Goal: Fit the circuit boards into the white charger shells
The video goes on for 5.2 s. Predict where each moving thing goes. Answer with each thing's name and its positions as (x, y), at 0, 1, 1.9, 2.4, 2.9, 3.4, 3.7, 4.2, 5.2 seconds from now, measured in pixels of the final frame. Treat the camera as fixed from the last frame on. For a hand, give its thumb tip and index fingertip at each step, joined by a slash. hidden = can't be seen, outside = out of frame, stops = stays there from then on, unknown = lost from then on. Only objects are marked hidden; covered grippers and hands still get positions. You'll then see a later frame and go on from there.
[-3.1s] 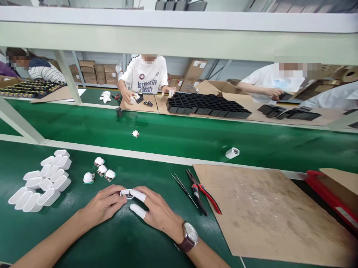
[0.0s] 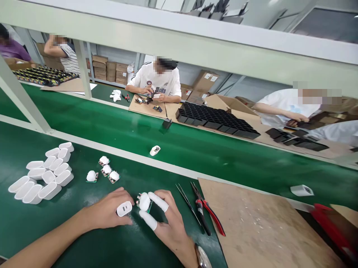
white charger shell: (124, 208) (130, 208) (130, 206) (128, 167) (105, 135) stops
white charger shell: hidden hidden hidden hidden hidden (73, 172) (92, 181) (123, 195) (126, 200)
circuit board with white cap: (144, 201) (132, 210) (132, 210) hidden hidden hidden hidden hidden hidden
circuit board with white cap: (114, 176) (114, 176) (114, 176) (118, 179) (122, 181) (129, 183) (132, 185) (133, 197) (132, 202)
left hand: (130, 220)/(134, 208) (133, 206)/(132, 200) (129, 213)/(131, 206) (123, 170)/(122, 173) (88, 150)/(85, 145) (81, 175)/(75, 179) (126, 191)/(120, 196) (121, 202)/(126, 182) (126, 207)/(131, 191)
right hand: (147, 209)/(148, 195) (140, 217)/(134, 211) (140, 209)/(137, 197) (150, 196)/(146, 186) (131, 187)/(121, 175) (137, 191)/(132, 187) (139, 195)/(131, 182) (139, 202)/(135, 192) (133, 210)/(130, 203)

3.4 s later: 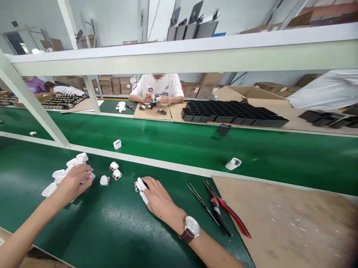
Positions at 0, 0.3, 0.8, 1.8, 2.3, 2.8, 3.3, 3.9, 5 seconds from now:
white charger shell: (88, 176) (99, 181) (123, 193) (128, 192) (126, 189) (124, 185) (125, 181) (137, 188) (119, 144)
circuit board with white cap: (138, 185) (141, 187) (137, 195) (139, 200) (139, 198) hidden hidden hidden hidden
circuit board with white cap: (33, 133) (33, 133) (33, 133) (33, 133) (33, 133) (33, 133) (33, 133) (33, 133) (85, 139)
left hand: (95, 178)/(90, 183) (134, 191)/(129, 196) (132, 202)/(134, 183) (136, 207)/(139, 192) (134, 203)/(141, 191) (136, 204)/(141, 199) (137, 203)/(141, 199) (136, 204)/(141, 205) (97, 140)/(96, 137)
right hand: (146, 192)/(141, 189) (149, 196)/(140, 184) (147, 200)/(140, 190) (142, 209)/(138, 202) (139, 205)/(138, 188) (144, 205)/(138, 203) (143, 205)/(136, 196) (151, 192)/(147, 185) (135, 188)/(130, 177)

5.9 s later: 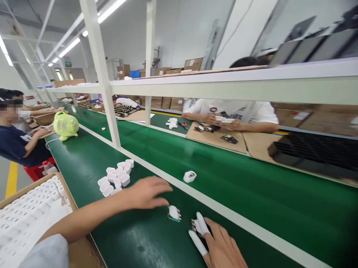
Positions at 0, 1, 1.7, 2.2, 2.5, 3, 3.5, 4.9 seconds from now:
white charger shell: hidden (178, 236) (185, 241) (188, 247) (188, 250) (191, 257) stops
circuit board with white cap: (198, 226) (218, 250) (206, 255) (198, 253) (197, 252) (196, 257) stops
left hand: (171, 206)/(175, 192) outside/(191, 233) (186, 249)/(201, 244) (182, 249)/(199, 229) (183, 250)/(199, 230) (187, 266)/(197, 234) (184, 262)/(202, 238) (184, 253)/(198, 232)
right hand: (211, 245)/(197, 228) (228, 261)/(223, 242) outside/(214, 250) outside/(205, 254) outside/(203, 255) outside/(193, 249) outside/(198, 251) outside/(209, 265)

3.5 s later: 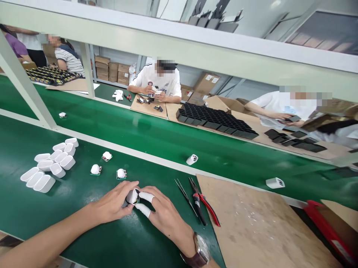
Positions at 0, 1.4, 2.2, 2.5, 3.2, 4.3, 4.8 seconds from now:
white charger shell: (132, 197) (129, 194) (132, 197) (133, 194) (132, 194) (144, 195) (120, 128)
left hand: (129, 204)/(139, 183) (128, 198)/(136, 180) (130, 205)/(139, 186) (130, 203)/(138, 179) (129, 200)/(136, 179) (135, 197)/(137, 202) (112, 130)/(111, 128)
right hand: (139, 205)/(135, 193) (146, 207)/(142, 198) (139, 208)/(132, 198) (138, 201)/(131, 193) (138, 199)/(133, 191) (150, 187)/(145, 178) (149, 179)/(146, 170)

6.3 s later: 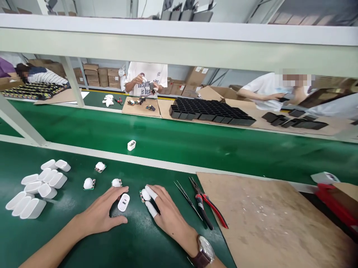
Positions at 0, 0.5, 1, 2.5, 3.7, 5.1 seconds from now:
white charger shell: (124, 202) (126, 207) (129, 211) (128, 211) (131, 206) (145, 150)
white charger shell: (63, 165) (63, 165) (63, 165) (63, 165) (63, 165) (123, 206)
circuit board with white cap: (116, 183) (116, 183) (116, 183) (116, 183) (116, 183) (133, 196)
circuit board with white cap: (145, 195) (106, 217) (100, 221) (110, 214) hidden hidden
left hand: (123, 217)/(128, 188) (124, 212)/(130, 192) (125, 214)/(131, 196) (124, 217)/(127, 192) (128, 211)/(129, 217) (123, 220)/(123, 212)
right hand: (151, 200)/(144, 187) (140, 217)/(132, 208) (138, 219)/(129, 211) (125, 218)/(122, 205) (142, 199)/(135, 190) (140, 203)/(134, 197)

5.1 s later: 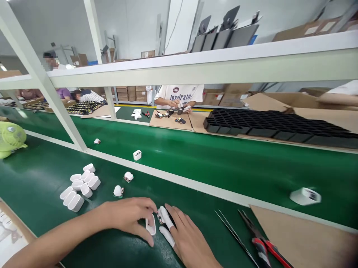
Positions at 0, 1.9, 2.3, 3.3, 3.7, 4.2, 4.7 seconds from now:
white charger shell: (150, 223) (150, 225) (150, 225) (150, 225) (155, 222) (153, 230) (155, 231)
circuit board with white cap: (162, 216) hidden (163, 218) (164, 223) (172, 234) (161, 235) (160, 232)
circuit board with white cap: hidden hidden (101, 142) (118, 176) stops
left hand: (152, 239)/(152, 231) (102, 141)/(100, 138) (107, 143)/(105, 140) (106, 187)/(104, 179) (156, 237)/(159, 205) stops

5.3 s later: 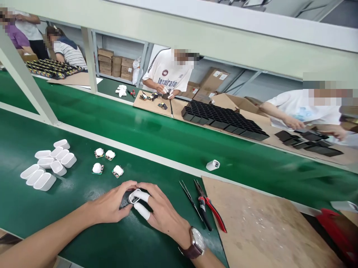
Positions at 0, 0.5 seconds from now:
white charger shell: (135, 196) (137, 188)
left hand: (130, 207)/(136, 183) (133, 187)/(133, 189)
right hand: (140, 201)/(133, 191) (153, 189)/(149, 178)

